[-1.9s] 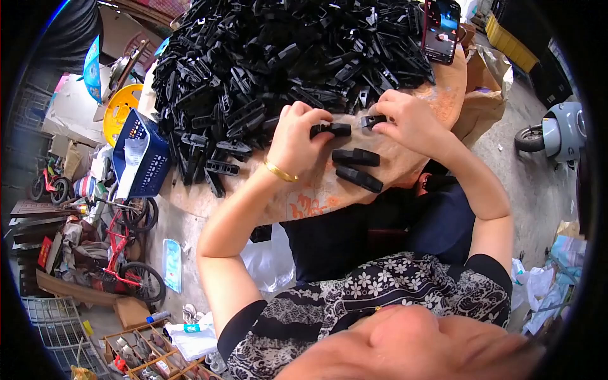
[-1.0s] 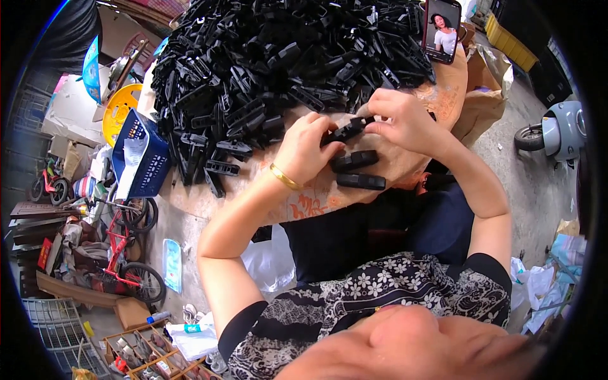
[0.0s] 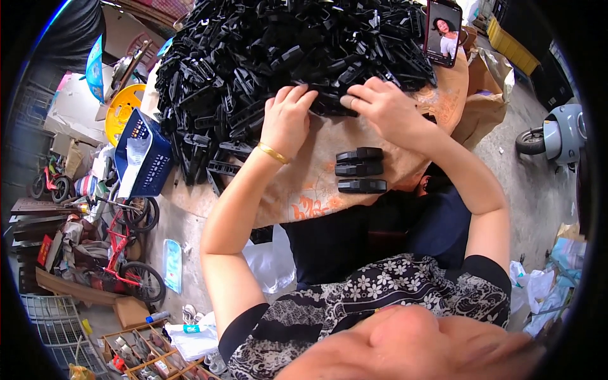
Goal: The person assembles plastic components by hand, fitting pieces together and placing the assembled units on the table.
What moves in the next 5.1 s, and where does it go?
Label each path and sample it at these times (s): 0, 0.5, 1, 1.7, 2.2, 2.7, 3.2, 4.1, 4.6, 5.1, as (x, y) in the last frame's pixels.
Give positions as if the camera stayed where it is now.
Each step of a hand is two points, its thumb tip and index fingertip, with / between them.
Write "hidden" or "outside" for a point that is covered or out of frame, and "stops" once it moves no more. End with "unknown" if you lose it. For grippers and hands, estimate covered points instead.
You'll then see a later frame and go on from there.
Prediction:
black plastic clip body: hidden (325, 113) (338, 132) (345, 133) (346, 137) (357, 166) stops
black plastic clip body: hidden hidden hidden hidden hidden hidden (327, 115) (332, 126) (340, 129) (339, 134)
small black plastic cap: hidden (370, 133) (371, 127) (365, 127) (358, 134) (373, 166) stops
small black plastic cap: hidden hidden (339, 111) (339, 111) (339, 111) (336, 109) (363, 130) (361, 137) (356, 125) (351, 134)
left hand: (305, 114)/(314, 93) (324, 114)/(321, 87) (337, 139)/(331, 127) (335, 144)/(330, 132) (347, 147)/(341, 135) (319, 108)/(327, 93) (325, 115)/(321, 108) (337, 133)/(335, 112) (344, 140)/(341, 126) (338, 142)/(334, 130)
right hand: (365, 111)/(352, 101) (374, 139)/(365, 114) (378, 135)/(379, 121) (375, 132)/(377, 123) (366, 139)/(365, 128) (340, 122)/(335, 111) (363, 134)/(362, 122) (366, 142)/(366, 132) (362, 130)/(366, 119) (353, 140)/(359, 130)

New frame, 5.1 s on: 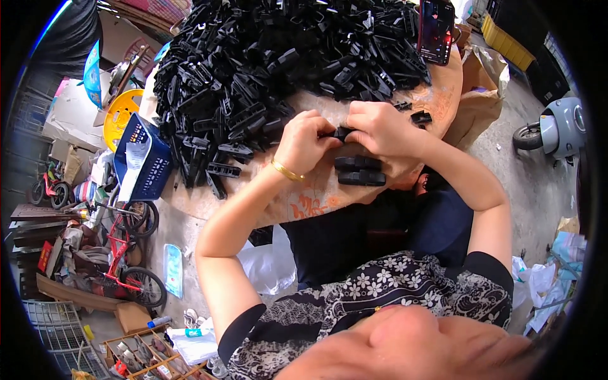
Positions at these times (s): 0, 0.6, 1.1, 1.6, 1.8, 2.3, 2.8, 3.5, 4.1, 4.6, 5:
black plastic clip body: (334, 134) (356, 150) stops
black plastic clip body: hidden hidden hidden hidden hidden hidden (312, 93) (309, 86) (350, 136) (360, 137) (357, 138)
small black plastic cap: (347, 133) (370, 147) stops
small black plastic cap: hidden hidden hidden (380, 107) (386, 108) (376, 132) (375, 128) (375, 127) (368, 136) (373, 132) (373, 128)
left hand: (334, 142)/(329, 130) (304, 111)/(296, 85) (272, 148)/(247, 110) (342, 123)/(319, 80) (341, 127)/(339, 94) (328, 129)/(327, 108) (318, 107)/(310, 88) (310, 89)/(300, 81) (346, 139)/(348, 128) (372, 152)/(366, 121) (354, 146)/(359, 128)
right hand: (349, 139)/(355, 129) (364, 111)/(357, 96) (380, 119)/(371, 102) (380, 116)/(381, 102) (385, 112)/(388, 98) (380, 140)/(372, 123) (379, 137)/(375, 122) (380, 135)/(374, 119) (369, 147)/(362, 131) (375, 142)/(371, 134) (376, 140)/(369, 124)

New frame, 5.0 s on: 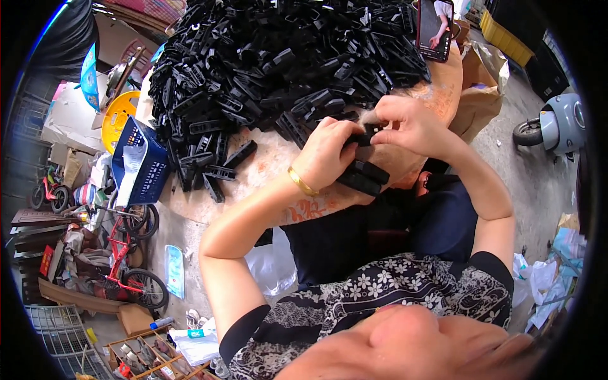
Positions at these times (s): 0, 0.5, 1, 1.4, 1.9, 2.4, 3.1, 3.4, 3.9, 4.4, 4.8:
black plastic clip body: (355, 140) (350, 142) (372, 169) (372, 169) (372, 169) (372, 169) (372, 169) (372, 169) hidden hidden hidden
black plastic clip body: hidden hidden hidden (309, 103) (352, 134) (347, 139) (346, 142) (351, 143) (370, 174) stops
black plastic clip body: hidden hidden hidden hidden hidden (284, 129) (284, 129) (284, 129) (289, 135) (337, 125) (343, 132)
small black plastic cap: (372, 130) (369, 137) (388, 172) (388, 172) (388, 172) (388, 172) (388, 172) (388, 172) hidden hidden hidden
small black plastic cap: hidden hidden hidden (350, 120) (374, 127) (367, 130) (366, 136) (364, 142) (385, 173) stops
small black plastic cap: hidden hidden hidden hidden hidden hidden hidden hidden hidden (368, 102) (386, 124)
left hand: (353, 146)/(358, 128) (339, 146)/(338, 136) (326, 112)/(319, 97) (311, 110)/(303, 95) (345, 141)/(344, 127) (342, 147)/(342, 130) (347, 149)/(344, 134) (350, 151)/(343, 141) (283, 142)/(287, 119) (329, 135)/(327, 123) (336, 136)/(333, 133)
right hand: (376, 141)/(368, 124) (376, 145)/(379, 133) (374, 158)/(367, 142) (353, 127)/(348, 115) (380, 132)/(376, 120) (375, 137)/(375, 125) (374, 141)/(379, 129) (373, 143)/(374, 132) (364, 147)/(362, 130) (370, 110)/(365, 98) (388, 133)/(385, 118)

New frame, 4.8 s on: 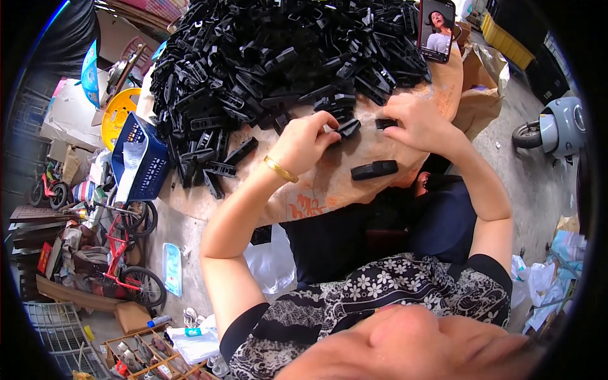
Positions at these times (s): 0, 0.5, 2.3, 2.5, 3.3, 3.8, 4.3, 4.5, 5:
black plastic clip body: (343, 131) (348, 136) (351, 147) (357, 154) (365, 171) stops
black plastic clip body: hidden hidden hidden hidden (312, 101) (350, 147) (356, 142) (352, 142) (362, 153)
small black plastic cap: (386, 123) (375, 145) (367, 145) (372, 149) (380, 174) stops
small black plastic cap: hidden hidden hidden hidden (350, 120) (377, 116) (376, 126) (373, 136) (373, 151)
left hand: (336, 135)/(333, 132) (346, 151)/(349, 131) (322, 109)/(319, 97) (316, 107)/(314, 100) (308, 108)/(310, 86) (341, 135)/(342, 131) (347, 151)/(344, 140) (347, 152)/(340, 140) (351, 160)/(346, 148)
right hand: (388, 133)/(385, 118) (382, 146)/(377, 134) (373, 157)/(372, 135) (376, 159)/(376, 143) (357, 131)/(347, 118) (378, 130)/(363, 106) (382, 132)/(382, 117) (382, 143)/(383, 129) (376, 159)/(377, 146)

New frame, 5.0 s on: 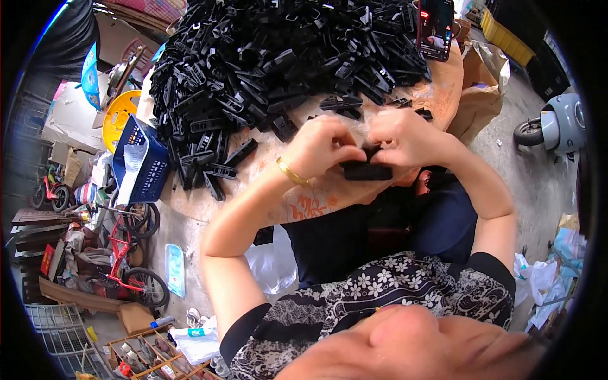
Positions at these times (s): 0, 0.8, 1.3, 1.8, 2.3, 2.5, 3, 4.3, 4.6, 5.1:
black plastic clip body: (362, 152) (370, 167) stops
black plastic clip body: (340, 103) (347, 116) (360, 137) (355, 132) (358, 133) (361, 138) (378, 163) stops
black plastic clip body: hidden hidden hidden hidden hidden hidden hidden hidden (321, 104) (340, 137)
small black plastic cap: (373, 150) (384, 160) stops
small black plastic cap: hidden (368, 117) (385, 129) (375, 128) (372, 129) (374, 135) (394, 163) stops
small black plastic cap: hidden hidden hidden hidden hidden hidden (321, 141) (368, 133) (369, 124) (363, 134)
left hand: (352, 159)/(346, 147) (350, 140)/(352, 125) (339, 135)/(356, 122) (348, 141)/(343, 129) (354, 141)/(348, 132) (349, 144)/(347, 129) (302, 133)/(307, 117) (290, 110)/(298, 83) (326, 120)/(315, 79) (335, 141)/(335, 125)
right hand: (377, 158)/(377, 145) (378, 122)/(374, 114) (387, 133)/(382, 118) (384, 136)/(386, 122) (381, 136)/(385, 125) (381, 139)/(384, 127) (333, 142)/(329, 122) (372, 144)/(369, 128) (373, 133)/(368, 118) (375, 141)/(379, 127)

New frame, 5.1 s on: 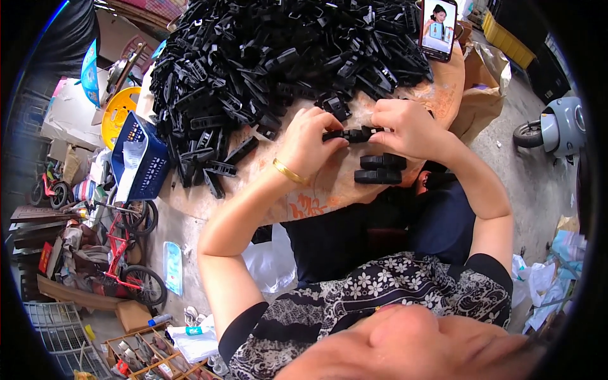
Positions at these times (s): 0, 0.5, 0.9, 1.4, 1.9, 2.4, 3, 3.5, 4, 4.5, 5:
black plastic clip body: (340, 136) (345, 137) (374, 163) (373, 163) (373, 163) (373, 163) (373, 163) (373, 163) (373, 163) (373, 163) hidden
black plastic clip body: hidden hidden hidden (302, 86) (344, 136) (340, 131) (344, 139) (348, 142) (350, 140) (355, 143) (365, 165)
small black plastic cap: (364, 134) (359, 136) (390, 164) (388, 162) (388, 162) (388, 162) (388, 162) (388, 162) (388, 162) (388, 162) hidden
small black plastic cap: hidden hidden hidden (341, 112) (352, 112) (370, 129) (366, 130) (367, 135) (369, 134) (367, 141) (381, 165)
left hand: (335, 141)/(335, 124) (347, 147)/(340, 134) (335, 127)/(334, 114) (296, 98)/(295, 81) (335, 129)/(335, 126) (340, 146)/(338, 131) (340, 146)/(335, 133) (342, 149)/(334, 136) (347, 150)/(338, 139) (356, 154)/(349, 142) (300, 98)/(308, 86)
right hand: (376, 140)/(379, 127) (362, 142)/(360, 130) (380, 162)/(378, 149) (349, 119)/(343, 104) (359, 111)/(354, 100) (382, 136)/(369, 120) (374, 137)/(368, 123) (376, 140)/(371, 128) (380, 139)/(378, 128) (371, 147)/(369, 136) (362, 120)/(358, 106)

